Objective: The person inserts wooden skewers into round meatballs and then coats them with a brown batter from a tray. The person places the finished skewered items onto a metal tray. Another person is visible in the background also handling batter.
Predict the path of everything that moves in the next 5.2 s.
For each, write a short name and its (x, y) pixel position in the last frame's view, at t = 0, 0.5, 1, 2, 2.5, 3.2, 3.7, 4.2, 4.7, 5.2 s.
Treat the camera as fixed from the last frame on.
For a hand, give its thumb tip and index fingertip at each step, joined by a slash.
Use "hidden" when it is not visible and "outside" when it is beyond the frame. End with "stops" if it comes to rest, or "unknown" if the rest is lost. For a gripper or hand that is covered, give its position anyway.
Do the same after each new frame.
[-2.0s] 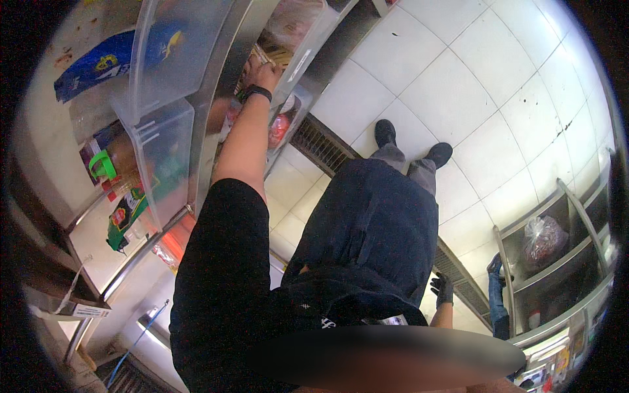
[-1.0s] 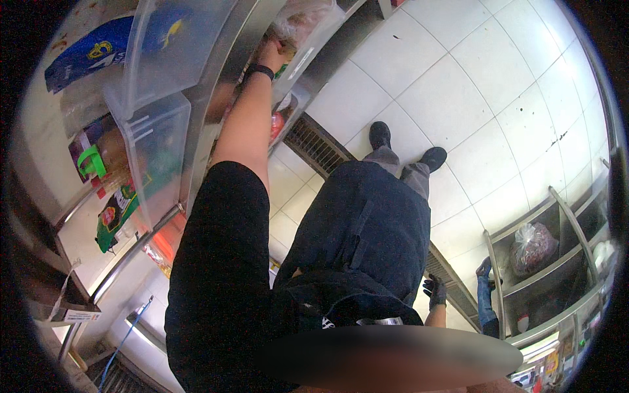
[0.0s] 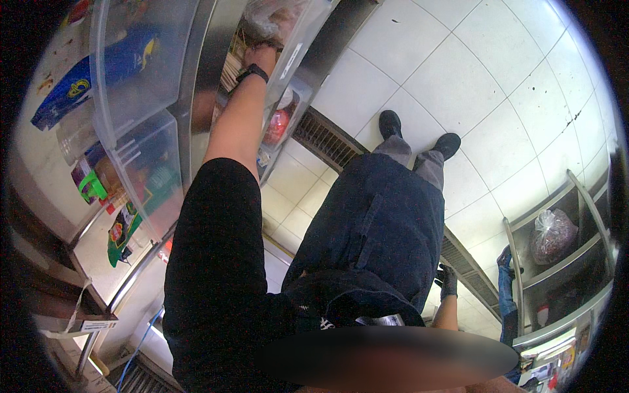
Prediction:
bunch of flat wooden skewers: hidden hidden (262, 33) (392, 198) (410, 224) (387, 173) (264, 27) (254, 22) (277, 77) (374, 164)
left hand: (269, 55)/(268, 53) (277, 59)/(276, 53) (267, 34)/(262, 31) (399, 167)/(400, 172) (427, 230)/(424, 227) (398, 175)/(394, 176) (283, 22)/(270, 26) (238, 10)/(243, 9) (288, 62)/(293, 67) (383, 177)/(369, 175)
right hand: (445, 266)/(440, 265) (445, 267)/(440, 267) (450, 264)/(445, 264) (466, 257)/(460, 254) (469, 256)/(465, 254) (467, 256)/(461, 254) (461, 262)/(457, 261) (455, 262)/(449, 263) (456, 252)/(452, 249) (441, 246)/(442, 241)

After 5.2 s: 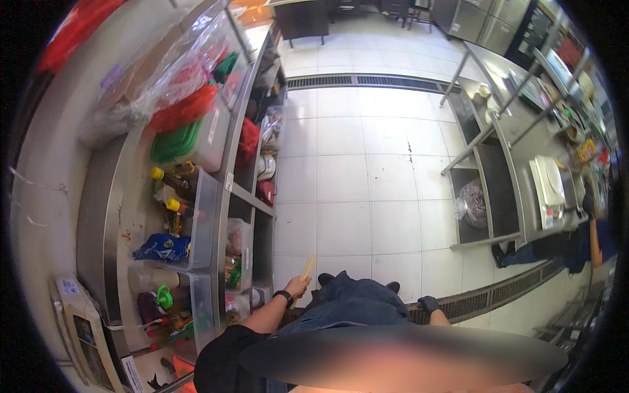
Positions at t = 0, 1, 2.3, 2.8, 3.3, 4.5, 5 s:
bunch of flat wooden skewers: (305, 275) (520, 299) (567, 336) (581, 323) (591, 299) (584, 210) (582, 203)
left hand: (312, 276)/(309, 283) (519, 299)/(516, 301) (563, 341)/(561, 339) (579, 328)/(577, 327) (590, 303)/(588, 301) (583, 214)/(582, 214) (581, 206)/(580, 203)
right hand: (417, 301)/(416, 300) (446, 349)/(442, 350) unknown

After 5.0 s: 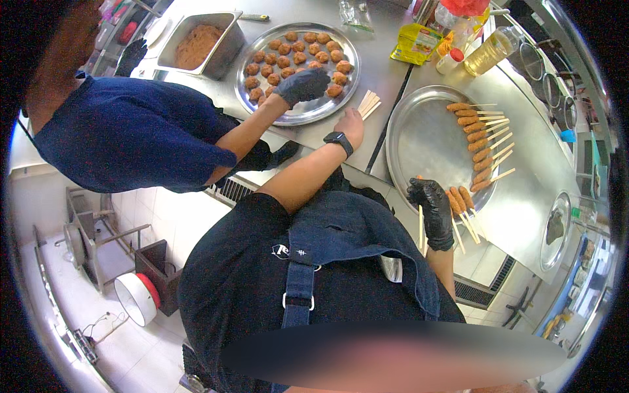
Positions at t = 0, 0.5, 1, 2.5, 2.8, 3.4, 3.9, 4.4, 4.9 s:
single flat wooden skewer: hidden hidden hidden (337, 105) (349, 95) (339, 92) (346, 91) (357, 113) (368, 115)
left hand: (355, 123)/(352, 113) (356, 125)/(352, 118) (351, 124)/(348, 123) (334, 118)/(338, 115) (348, 112)/(353, 108) (340, 108)/(339, 112) (346, 108)/(349, 111) (344, 126)/(346, 120) (348, 125)/(356, 113)
right hand: (424, 189)/(415, 184) (421, 169)/(412, 165) (404, 163)/(395, 160) (374, 114)/(403, 86) (353, 132)/(371, 102) (341, 138)/(356, 108) (392, 120)/(418, 99) (476, 160)/(506, 158) unknown

